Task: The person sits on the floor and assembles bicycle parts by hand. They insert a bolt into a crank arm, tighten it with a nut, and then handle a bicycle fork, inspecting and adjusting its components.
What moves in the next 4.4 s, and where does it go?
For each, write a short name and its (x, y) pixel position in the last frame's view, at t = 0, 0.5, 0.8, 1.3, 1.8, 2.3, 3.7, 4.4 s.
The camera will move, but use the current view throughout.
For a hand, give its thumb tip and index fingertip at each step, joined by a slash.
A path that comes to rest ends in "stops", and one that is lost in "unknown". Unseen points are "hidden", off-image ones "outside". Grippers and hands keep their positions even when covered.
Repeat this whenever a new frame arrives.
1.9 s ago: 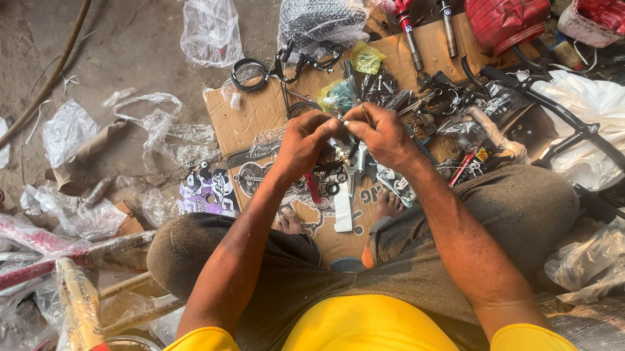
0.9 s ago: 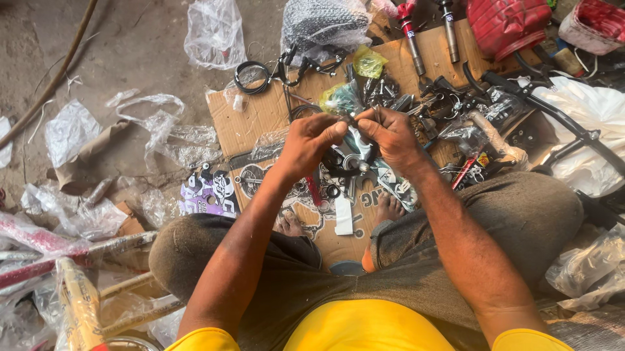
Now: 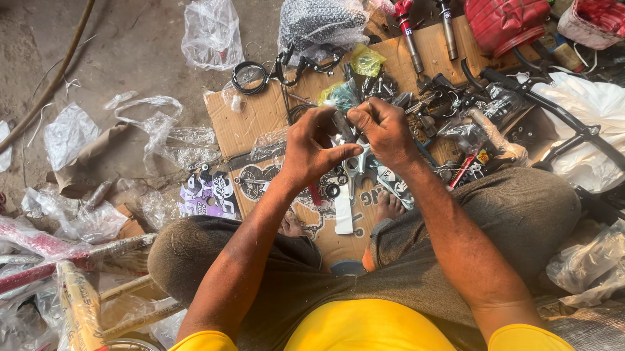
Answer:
black bicycle brake caliper: (339, 129) (345, 143) (350, 145) (341, 142) (344, 142) (339, 140) (325, 125) (360, 159)
left hand: (360, 153)/(336, 113) (325, 112)/(348, 138) (351, 130)/(356, 142) (355, 149)/(356, 140) (360, 156)/(352, 148) (361, 149)/(353, 144) (343, 124)/(333, 125) (375, 182)/(368, 175)
right hand: (353, 112)/(356, 123) (355, 118)/(353, 120) (357, 121)/(351, 130) (347, 124)/(350, 129) (355, 126)/(352, 127) (371, 132)/(364, 118) (362, 124)/(355, 129) (357, 120)/(355, 111)

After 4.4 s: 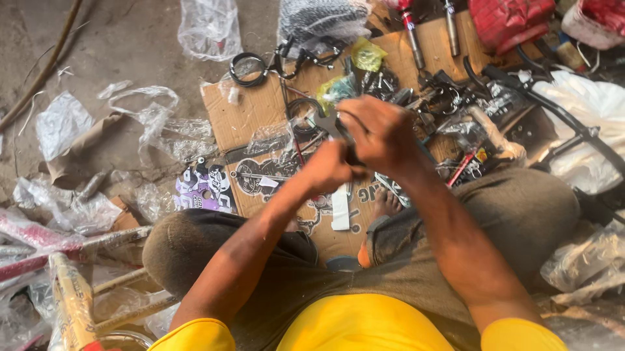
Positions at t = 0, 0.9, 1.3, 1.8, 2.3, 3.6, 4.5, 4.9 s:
black bicycle brake caliper: (350, 151) (346, 157) (348, 167) (326, 149) (323, 140) (339, 122) (320, 114) (318, 120)
small silver wrench: hidden hidden (354, 140) (339, 131) (338, 123) hidden hidden hidden
left hand: (365, 175)/(359, 167) (352, 162)/(348, 159) (330, 153)/(337, 164) (339, 146)/(332, 144) (334, 137)/(329, 134) (347, 133)/(347, 109) (326, 113)/(327, 107) (329, 125)/(321, 131)
right hand: (347, 112)/(345, 103) (359, 113)/(373, 131) (357, 147)/(349, 135) (348, 133)/(342, 129) (344, 124)/(341, 118) (334, 121)/(327, 123) (327, 137)/(322, 144) (328, 153)/(321, 151)

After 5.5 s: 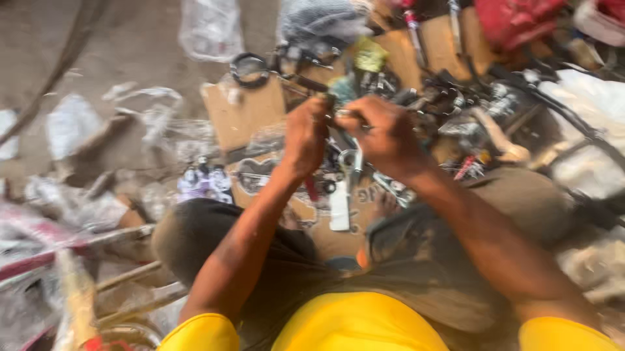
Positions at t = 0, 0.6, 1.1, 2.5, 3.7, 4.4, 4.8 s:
black bicycle brake caliper: (322, 100) (325, 76) (320, 92) (319, 90) (307, 107) (316, 130) (286, 135)
small silver wrench: hidden hidden hidden (350, 97) (316, 118) (315, 130) (296, 157)
left hand: (317, 102)/(331, 112) (312, 81)/(333, 69) (303, 83)/(347, 98) (326, 119)/(325, 105) (283, 97)/(313, 107) (293, 109)/(324, 126) (260, 127)/(292, 124)
right hand: (344, 123)/(348, 116) (335, 84)/(338, 84) (339, 87)/(329, 77) (331, 99)/(341, 89) (303, 120)/(316, 107) (313, 135)/(317, 121) (286, 146)/(295, 140)

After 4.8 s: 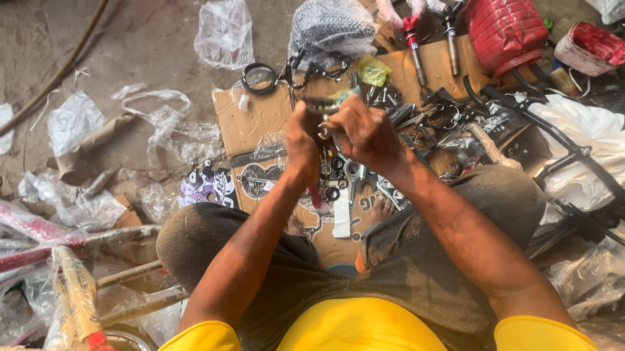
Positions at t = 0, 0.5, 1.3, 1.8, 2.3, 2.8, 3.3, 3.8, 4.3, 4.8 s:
black bicycle brake caliper: (318, 115) (300, 88) (310, 92) (328, 96) (316, 102) (315, 100) (319, 105) (321, 100) stops
small silver wrench: (331, 132) (322, 96) (321, 117) (349, 109) (335, 109) (332, 112) (334, 110) (330, 117) (333, 116) (338, 110)
left hand: (296, 106)/(323, 106) (285, 78)/(322, 97) (289, 81)/(319, 91) (315, 81)/(331, 115) (301, 84)/(321, 116) (300, 83)/(325, 107) (309, 86)/(322, 108) (306, 82)/(324, 111) (312, 89)/(332, 115) (309, 86)/(334, 108)
right hand: (322, 122)/(332, 116) (332, 94)/(326, 93) (321, 153)/(326, 151) (355, 104)/(355, 104) (344, 107)/(346, 110) (344, 110)/(341, 112) (349, 104)/(347, 111) (331, 117)/(332, 113) (329, 117)/(336, 107) (341, 117)/(350, 111)

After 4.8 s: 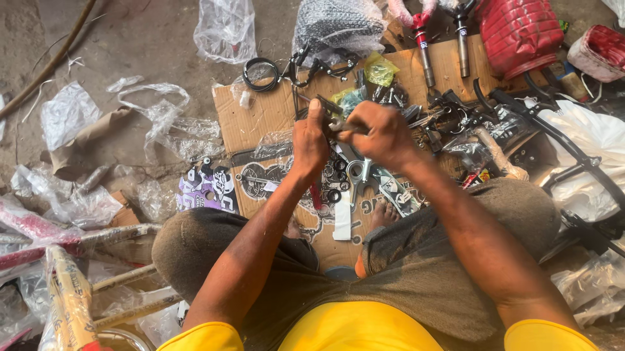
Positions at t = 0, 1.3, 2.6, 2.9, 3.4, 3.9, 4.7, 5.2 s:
black bicycle brake caliper: (330, 114) (318, 114) (320, 111) (328, 119) (328, 114) (383, 129) hidden hidden
small silver wrench: (343, 127) (334, 136) (334, 123) (337, 128) (338, 125) hidden hidden (327, 58)
left hand: (312, 101)/(338, 123) (295, 101)/(321, 115) (305, 92)/(318, 123) (315, 100)/(325, 132) (308, 94)/(321, 118) (385, 117)/(372, 129) (255, 63)/(263, 72) (252, 60)/(259, 66)
right hand: (345, 134)/(355, 128) (338, 129)/(345, 140) (335, 120)/(336, 118) (340, 123)/(345, 127) (337, 125)/(343, 124) (383, 128)/(379, 122) (362, 111)/(367, 104) (331, 54)/(331, 63)

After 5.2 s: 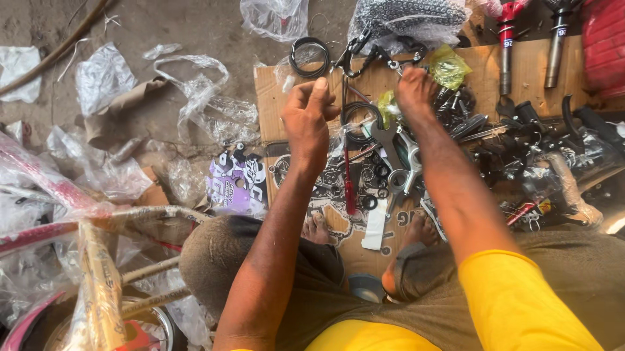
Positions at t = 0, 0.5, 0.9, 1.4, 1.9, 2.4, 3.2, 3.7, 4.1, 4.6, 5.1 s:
small silver wrench: (398, 68) (491, 123) (491, 253) (465, 181) (460, 151) (453, 172) (442, 206) (448, 206) (455, 198) (503, 149) (523, 133)
black bicycle brake caliper: (400, 57) (396, 79) (406, 152) (384, 126) (411, 132) (409, 183) (403, 150) (406, 148) (414, 144) (421, 152) (432, 148)
left hand: (319, 82)/(325, 86) (350, 99)/(373, 121) (424, 244)/(420, 201) (417, 192)/(415, 179) (435, 158)/(444, 149) (433, 227)/(431, 218) (431, 182)/(431, 173) (427, 181)/(431, 170) (435, 179)/(444, 166) (441, 152)/(438, 173) (455, 170)/(453, 185)
right hand: (405, 64)/(402, 73) (468, 121)/(456, 122) (481, 247)/(453, 241) (463, 198)/(455, 195) (461, 164)/(450, 162) (490, 206)/(493, 192) (458, 197)/(460, 195) (460, 192)/(461, 184) (467, 184)/(471, 175) (487, 159)/(469, 160) (491, 149)/(476, 152)

